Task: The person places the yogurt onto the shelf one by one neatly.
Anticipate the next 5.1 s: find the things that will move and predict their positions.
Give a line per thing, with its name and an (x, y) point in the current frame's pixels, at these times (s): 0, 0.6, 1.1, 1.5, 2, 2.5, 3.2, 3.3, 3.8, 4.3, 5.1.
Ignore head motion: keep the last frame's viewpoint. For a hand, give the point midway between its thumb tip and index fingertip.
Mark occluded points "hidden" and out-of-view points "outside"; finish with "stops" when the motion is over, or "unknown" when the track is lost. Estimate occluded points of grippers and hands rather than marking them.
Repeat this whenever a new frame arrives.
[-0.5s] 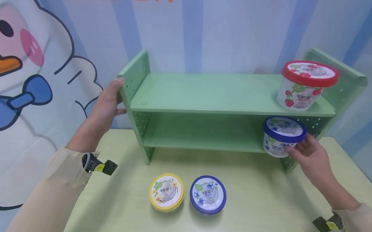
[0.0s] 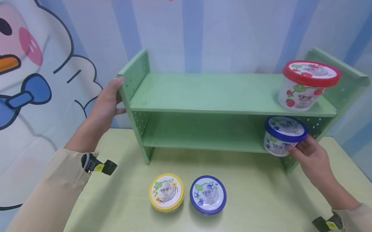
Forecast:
right hand: (279, 137) (280, 136) (280, 136) (277, 137) (278, 136) (284, 134) (287, 144) (286, 145) (284, 151) (280, 158) (254, 173)

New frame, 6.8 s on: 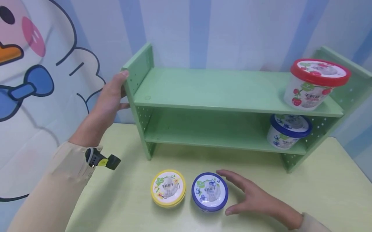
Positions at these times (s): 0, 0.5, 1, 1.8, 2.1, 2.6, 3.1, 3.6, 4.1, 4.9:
blue-lidded yogurt cup: (210, 193) (210, 193) (210, 193) (209, 193) (209, 193) (211, 192) (213, 186) (214, 180) (213, 174) (210, 164)
right hand: (218, 185) (214, 186) (214, 186) (211, 187) (210, 188) (213, 187) (215, 182) (217, 175) (216, 170) (213, 161)

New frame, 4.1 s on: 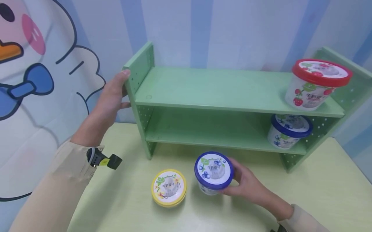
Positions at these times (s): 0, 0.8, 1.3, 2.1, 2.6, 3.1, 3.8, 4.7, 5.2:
blue-lidded yogurt cup: (214, 173) (211, 164) (211, 159) (207, 152) (205, 146) (204, 140) (201, 134) (194, 129) (191, 127)
right hand: (216, 170) (214, 161) (214, 157) (211, 151) (209, 146) (207, 141) (204, 135) (198, 130) (195, 127)

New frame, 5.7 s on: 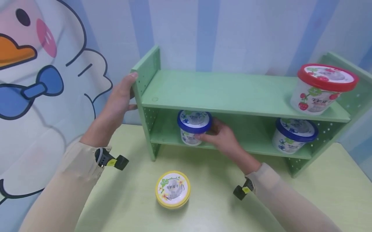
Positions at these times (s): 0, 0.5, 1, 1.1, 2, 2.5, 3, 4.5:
right hand: (198, 127) (196, 126) (195, 125) (194, 125) (193, 125) (194, 126) (196, 127) (210, 136)

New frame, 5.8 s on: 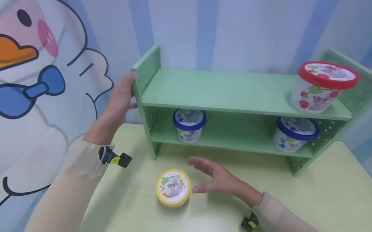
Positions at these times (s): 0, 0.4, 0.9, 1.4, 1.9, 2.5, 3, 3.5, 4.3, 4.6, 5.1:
yellow-lidded yogurt cup: (173, 188) (173, 188) (173, 188) (173, 189) (173, 189) (174, 189) (176, 187) (182, 177) (185, 172) (186, 169) (188, 164)
right hand: (191, 170) (187, 177) (183, 181) (178, 183) (178, 184) (179, 184) (180, 182) (185, 172) (189, 167) (190, 164) (192, 160)

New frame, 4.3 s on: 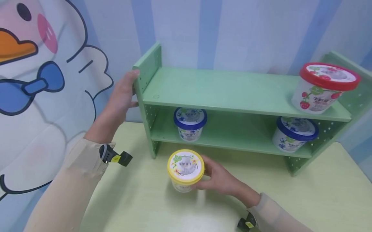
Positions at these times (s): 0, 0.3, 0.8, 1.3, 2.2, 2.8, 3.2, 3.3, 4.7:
yellow-lidded yogurt cup: (185, 171) (187, 168) (189, 163) (191, 158) (196, 148) (199, 142) (201, 137) (201, 136) (202, 124)
right hand: (189, 166) (191, 164) (192, 159) (194, 154) (200, 147) (202, 141) unknown

